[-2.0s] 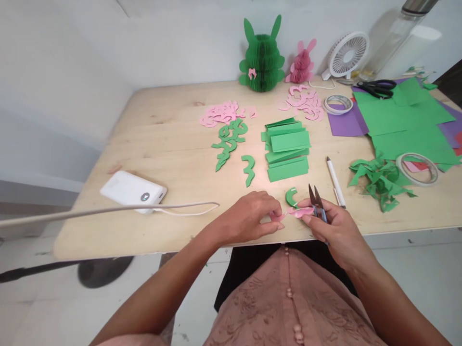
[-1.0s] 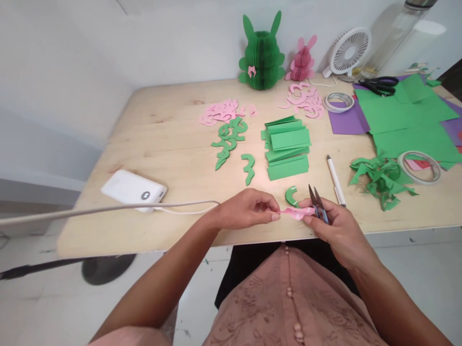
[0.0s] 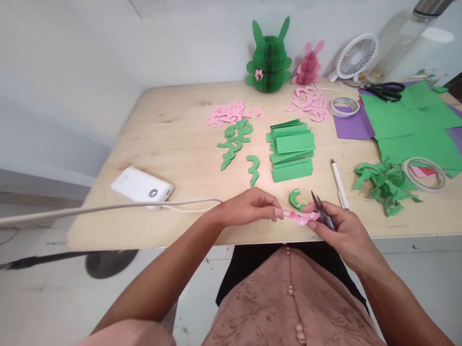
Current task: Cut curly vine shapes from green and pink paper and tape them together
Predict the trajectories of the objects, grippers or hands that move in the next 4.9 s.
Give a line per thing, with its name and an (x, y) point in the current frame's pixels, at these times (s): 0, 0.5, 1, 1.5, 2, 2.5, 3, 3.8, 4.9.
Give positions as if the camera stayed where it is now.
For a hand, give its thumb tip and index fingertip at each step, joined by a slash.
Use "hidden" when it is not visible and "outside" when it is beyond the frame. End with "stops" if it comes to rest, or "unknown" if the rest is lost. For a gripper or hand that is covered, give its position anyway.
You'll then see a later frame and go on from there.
pink wavy paper strip: (300, 217) (295, 217) (296, 214) (297, 211) (296, 203) (295, 202) (285, 198) (273, 191) (274, 189)
small thread snips: (323, 212) (323, 212) (323, 209) (325, 206) (362, 211) (393, 213) (411, 222) (361, 209) (423, 244)
left hand: (284, 216)/(282, 224) (283, 218)/(285, 220) (280, 215)/(285, 217) (279, 209)/(284, 213) (275, 206)/(282, 208) (277, 203)/(281, 205) (268, 201)/(270, 203) (257, 201)/(263, 203) (260, 206)/(266, 200)
right hand: (306, 221)/(303, 214) (305, 219)/(302, 211) (306, 217)/(304, 210) (308, 211)/(305, 204) (338, 211)/(337, 208) (368, 209)/(365, 206) (378, 219)/(376, 214) (344, 205)/(338, 198) (397, 239)/(391, 231)

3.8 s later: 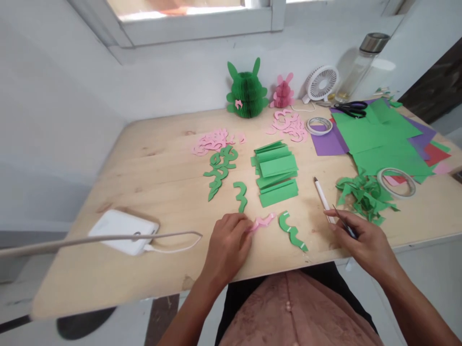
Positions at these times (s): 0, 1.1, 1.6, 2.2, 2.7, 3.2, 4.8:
small thread snips: (346, 227) (407, 256) (398, 256) (398, 254) (356, 234) (366, 230) outside
left hand: (247, 231)/(254, 232) (251, 236)/(257, 229) (251, 237)/(258, 230) (253, 230)/(258, 225) (263, 205)/(267, 199) (265, 206)/(269, 203) (248, 235)/(255, 233)
right hand: (331, 225)/(325, 216) (384, 253)/(379, 243) (373, 254)/(372, 247) (372, 248)/(368, 236) (334, 230)/(329, 226) (347, 227)/(343, 224) (436, 198)/(431, 199)

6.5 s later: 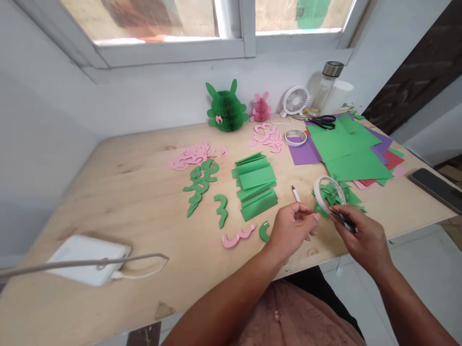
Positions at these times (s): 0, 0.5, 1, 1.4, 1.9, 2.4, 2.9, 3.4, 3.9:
small thread snips: (345, 221) (346, 215) (328, 218) (322, 225) (330, 242) (340, 223) (309, 250) (314, 230) (299, 225)
white double-sided tape roll: (330, 195) (320, 199) (303, 203) (295, 208) (291, 244) (284, 222) (282, 212) (278, 210) (269, 204)
left hand: (319, 217)/(316, 217) (303, 217)/(304, 223) (299, 219)/(304, 217) (293, 223)/(301, 210) (293, 253)/(302, 249) (287, 234)/(286, 233) (283, 224)/(284, 221) (284, 224)/(288, 222) (282, 223)/(289, 221)
right hand: (334, 219)/(330, 213) (330, 215)/(327, 212) (312, 220)/(311, 216) (306, 226)/(303, 222) (310, 247)/(306, 246) (318, 224)/(313, 218) (312, 238)/(291, 253) (299, 225)/(296, 221) (299, 220)/(292, 219)

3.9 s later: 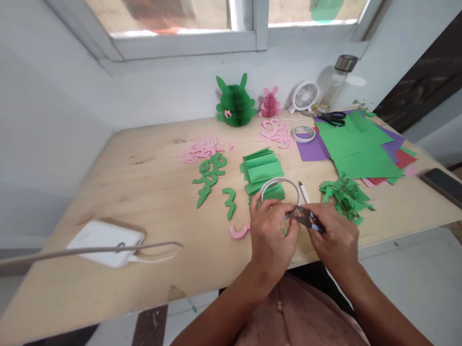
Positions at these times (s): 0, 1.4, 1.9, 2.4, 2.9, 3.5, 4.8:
small thread snips: (308, 218) (309, 214) (321, 204) (320, 207) (318, 209) (315, 231) (308, 222)
white double-sided tape roll: (279, 197) (278, 199) (284, 204) (292, 204) (289, 198) (297, 195) (302, 199)
left hand: (290, 216)/(298, 214) (288, 215)/(294, 213) (290, 216)/(297, 212) (290, 217)/(304, 216) (289, 210)/(298, 207) (294, 210)/(292, 207) (299, 217)/(300, 215)
right hand: (307, 214)/(301, 212) (304, 213)/(301, 214) (305, 213)/(308, 217) (305, 213)/(309, 219) (305, 213)/(301, 213) (310, 219)/(298, 240) (309, 220)/(300, 240)

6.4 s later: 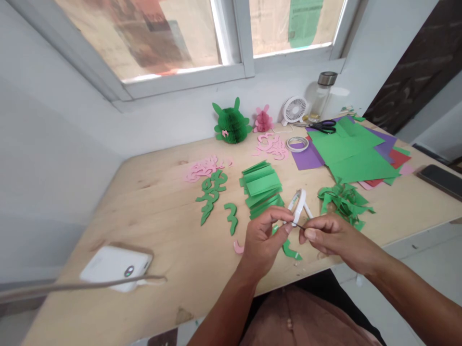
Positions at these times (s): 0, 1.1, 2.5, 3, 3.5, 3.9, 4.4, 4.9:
small thread snips: (305, 230) (303, 228) (305, 228) (308, 225) (312, 237) (314, 237) (315, 238) (311, 235)
white double-sided tape roll: (297, 208) (283, 206) (283, 207) (281, 208) (290, 208) (293, 211) stops
left hand: (295, 226)/(295, 224) (289, 220)/(282, 211) (293, 220)/(284, 212) (292, 221)/(283, 212) (295, 228)/(289, 220) (296, 229)/(289, 221) stops

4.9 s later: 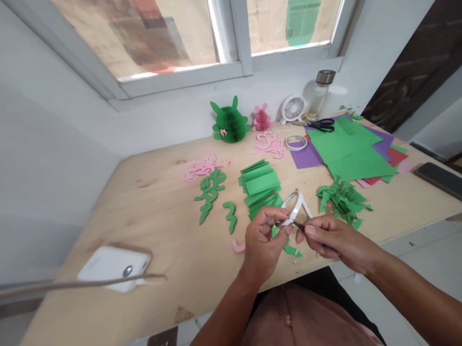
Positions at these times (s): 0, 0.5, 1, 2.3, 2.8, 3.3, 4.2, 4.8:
small thread snips: (309, 233) (304, 229) (304, 229) (347, 238) (353, 228) (326, 229) (296, 260) (290, 263)
white double-sided tape roll: (292, 208) (291, 208) (290, 208) (290, 169) (306, 161) (301, 167) stops
left hand: (294, 226)/(285, 221) (293, 227)/(286, 223) (292, 227)/(286, 223) (302, 174)/(291, 171) (309, 169)/(313, 158) (286, 199)/(286, 198) (269, 255)/(272, 253) (272, 257)/(275, 258)
right hand: (303, 228)/(299, 246) (302, 227)/(300, 246) (301, 227)/(301, 246) (348, 227)/(330, 243) (353, 220)/(335, 234) (324, 221)/(314, 234) (288, 267)/(290, 281) (285, 270)/(285, 280)

